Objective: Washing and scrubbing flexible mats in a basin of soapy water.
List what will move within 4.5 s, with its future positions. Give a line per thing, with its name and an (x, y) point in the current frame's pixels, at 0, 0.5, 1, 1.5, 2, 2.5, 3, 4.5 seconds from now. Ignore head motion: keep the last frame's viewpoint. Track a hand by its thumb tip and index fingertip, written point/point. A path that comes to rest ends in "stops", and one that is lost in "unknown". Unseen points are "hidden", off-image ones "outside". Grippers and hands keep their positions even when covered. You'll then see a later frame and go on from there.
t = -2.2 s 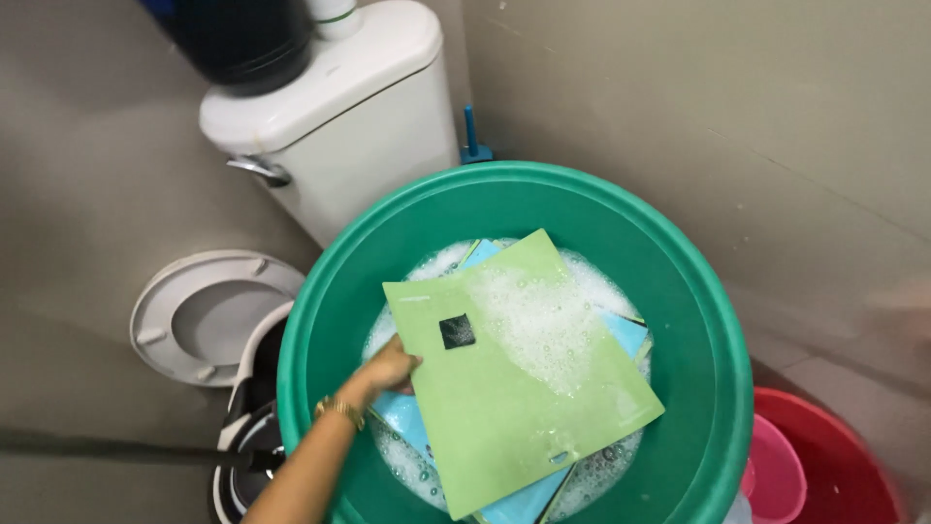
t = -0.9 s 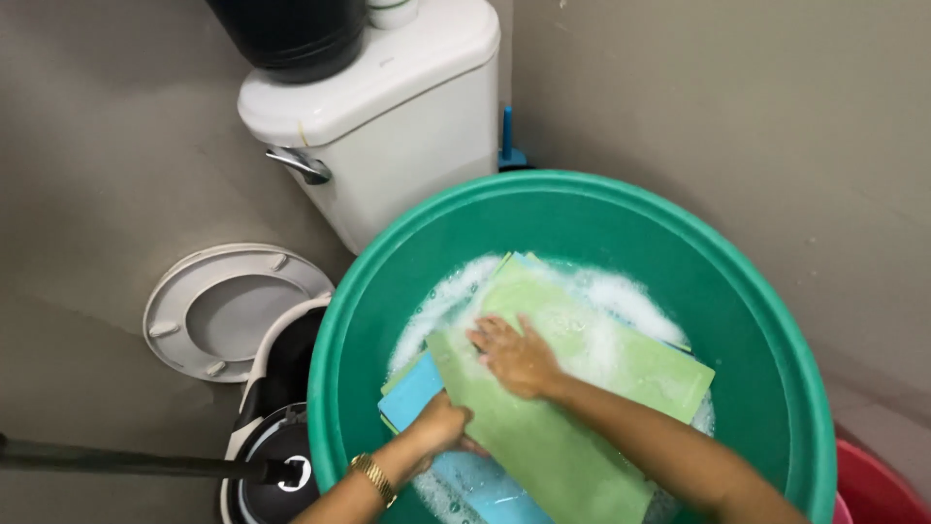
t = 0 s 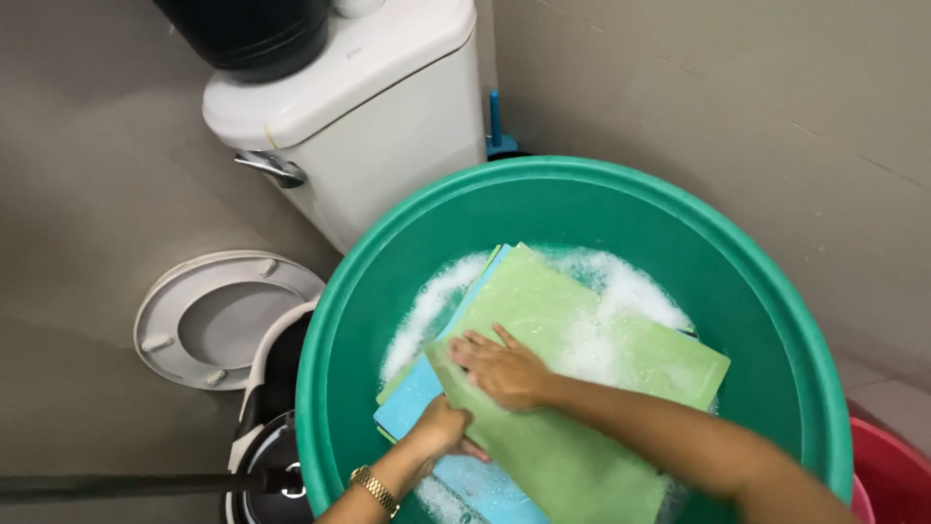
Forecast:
green flexible mat: (579, 396) (582, 383) (596, 375) (588, 377) (559, 411) (530, 396) (493, 356) (466, 370)
small black scouring pad: (468, 364) (469, 355) (478, 357) (487, 360) (530, 380) (501, 335) (469, 286) (575, 267)
left hand: (470, 418)/(483, 399) (477, 408)/(481, 387) (489, 392)/(479, 383) (483, 372)/(470, 371) (463, 327)/(470, 335) (452, 371)/(459, 331) unknown
right hand: (476, 369)/(455, 340) (472, 357)/(457, 331) (483, 331)/(475, 304) (488, 368)/(467, 342) (520, 388)/(501, 359) (468, 342)/(473, 313) (453, 305)/(452, 268) (558, 269)/(570, 248)

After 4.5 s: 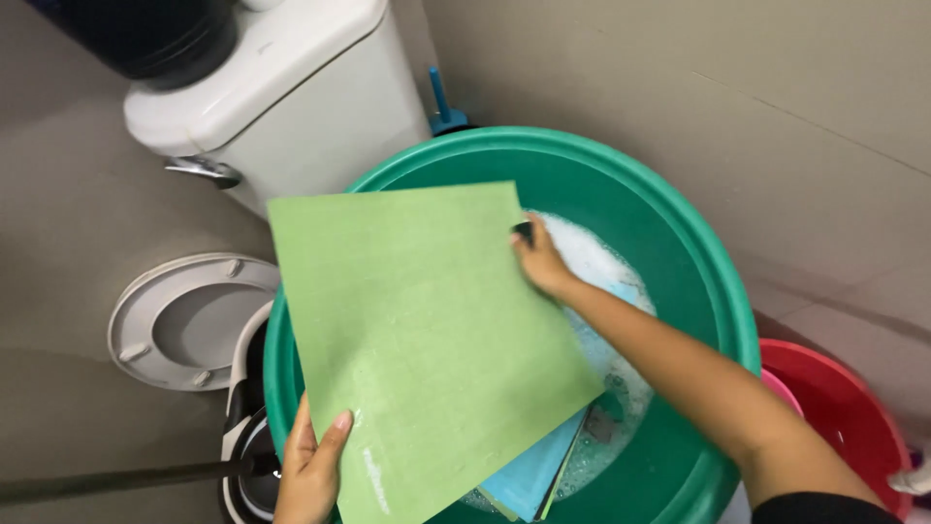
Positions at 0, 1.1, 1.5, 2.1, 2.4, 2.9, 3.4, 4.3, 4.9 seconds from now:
green flexible mat: (425, 342) (444, 360) (456, 364) (467, 352) (507, 373) (509, 389) (510, 371) (421, 321) (374, 303)
left hand: (347, 416)/(335, 368) (366, 356)/(360, 357) (371, 380)/(421, 377) (382, 375)/(412, 379) (421, 410)/(393, 400) (414, 420)/(424, 395) (425, 403)/(420, 383) (351, 390)/(344, 344) (281, 389)/(271, 362)
right hand: (510, 237)/(521, 215) (535, 269)/(509, 243) (445, 427)/(406, 415) (424, 426)/(393, 395) (513, 288)/(493, 269) (464, 312)/(453, 306) (451, 344)/(423, 334) (374, 299)/(372, 235) (494, 204)/(503, 163)

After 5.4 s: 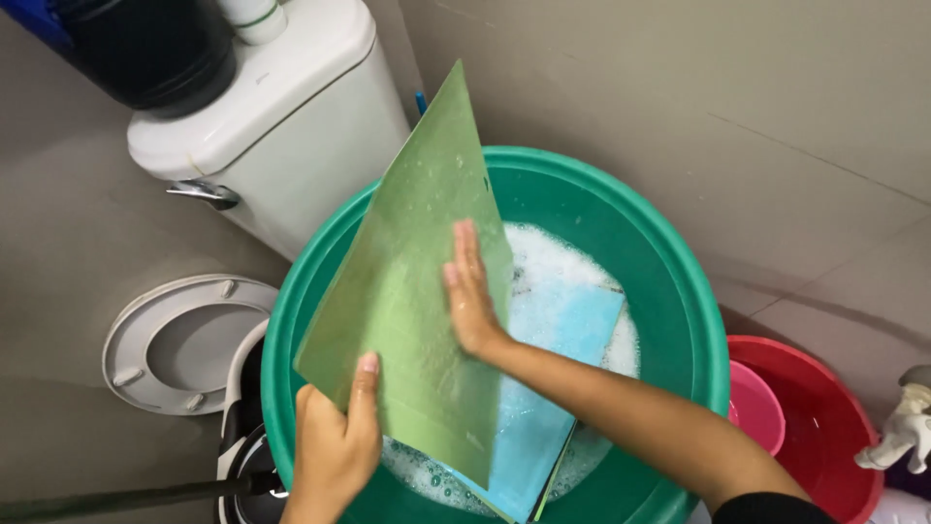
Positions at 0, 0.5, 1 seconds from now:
green flexible mat: (425, 291) (417, 305) (492, 348)
left hand: (368, 361)/(379, 395) (375, 398)/(378, 350) (567, 488)/(567, 371)
right hand: (448, 266)/(459, 225) (517, 207)/(470, 220) (570, 312)/(570, 274)

